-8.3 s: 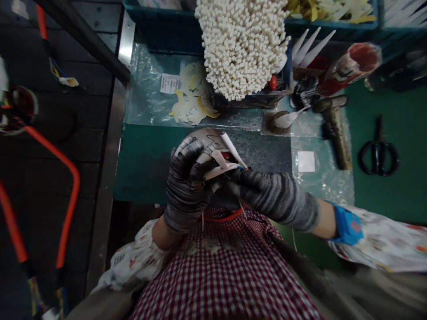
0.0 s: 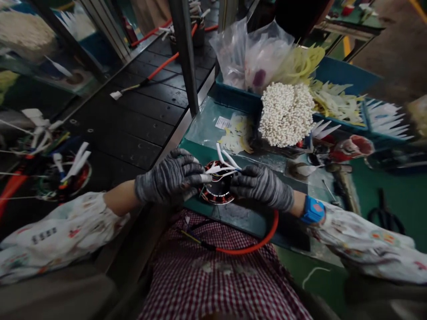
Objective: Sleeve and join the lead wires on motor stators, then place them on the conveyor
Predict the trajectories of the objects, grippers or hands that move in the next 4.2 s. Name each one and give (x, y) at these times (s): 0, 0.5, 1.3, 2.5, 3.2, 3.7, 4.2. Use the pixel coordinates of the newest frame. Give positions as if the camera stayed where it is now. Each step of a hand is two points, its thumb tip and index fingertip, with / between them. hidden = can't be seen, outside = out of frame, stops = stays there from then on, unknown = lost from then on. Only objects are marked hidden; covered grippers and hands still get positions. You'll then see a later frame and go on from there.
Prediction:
left hand: (199, 188)/(207, 184) (231, 189)/(226, 186) (251, 186)/(252, 188) (228, 137)/(224, 134) (216, 123)/(216, 117) (212, 208)/(224, 198) unknown
right hand: (232, 194)/(227, 195) (240, 190)/(231, 175) unknown

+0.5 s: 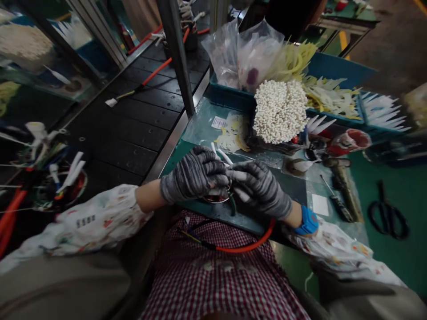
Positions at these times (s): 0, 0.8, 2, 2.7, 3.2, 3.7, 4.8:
motor stator with orange cable: (217, 185) (218, 184) (214, 180) (215, 180) (216, 181) (215, 179) (219, 194)
left hand: (226, 187)/(222, 184) (246, 183)/(247, 185) (223, 137)/(220, 134) (210, 124)/(210, 118) (210, 207)/(222, 197) unknown

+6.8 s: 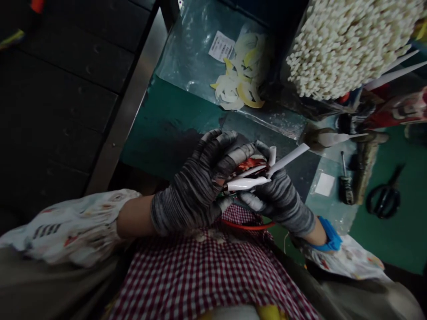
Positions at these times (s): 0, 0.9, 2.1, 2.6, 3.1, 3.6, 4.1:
motor stator with orange cable: (244, 172) (219, 145) (223, 145) (218, 147) (219, 148) (220, 145) (221, 144)
left hand: (233, 191)/(256, 152) (205, 159)/(225, 159) (220, 169)/(219, 165) (230, 172)/(228, 167) (227, 171)/(223, 165) (225, 172)/(227, 164) (219, 170)/(225, 168)
right hand: (243, 192)/(235, 178) (251, 139)/(243, 129) (258, 220)/(241, 207) (226, 151)/(224, 152) (236, 162)/(234, 156) (230, 187)/(222, 182) (243, 118)/(232, 114)

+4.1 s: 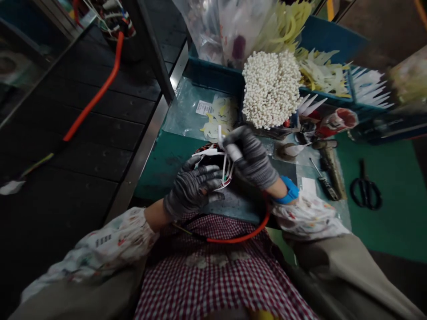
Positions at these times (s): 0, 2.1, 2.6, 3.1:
left hand: (217, 190)/(221, 186) (218, 188)/(213, 182) (217, 188)/(212, 182) (217, 187)/(216, 183)

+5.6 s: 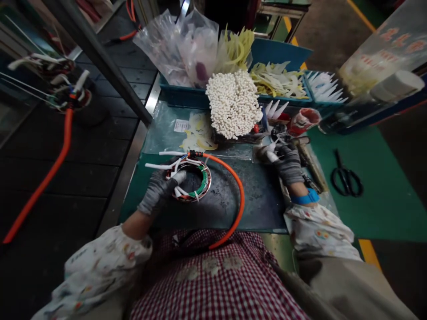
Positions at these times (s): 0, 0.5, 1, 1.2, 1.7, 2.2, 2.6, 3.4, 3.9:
motor stator with orange cable: (191, 179) (196, 186) (197, 208) (199, 207) (216, 190) (226, 179) (228, 177) (220, 186) (216, 192)
small white glue bottle: (269, 151) (217, 210) (218, 223) (220, 223) (241, 208) (244, 188) (276, 171) (268, 149) (268, 149)
left hand: (189, 169)/(189, 154) (189, 178)/(191, 161) (190, 224)/(195, 198) (190, 225)/(197, 197) (226, 187)/(232, 170) (241, 167)/(229, 163) (241, 164)/(229, 160) (221, 196)/(220, 164) (217, 194)/(217, 169)
right hand: (268, 151)/(272, 150) (213, 217)/(208, 205) (214, 229)/(209, 217) (213, 227)/(211, 218) (232, 210)/(237, 212) (234, 189)/(238, 181) (271, 173)/(266, 163) (231, 202)/(227, 202) (231, 206)/(224, 205)

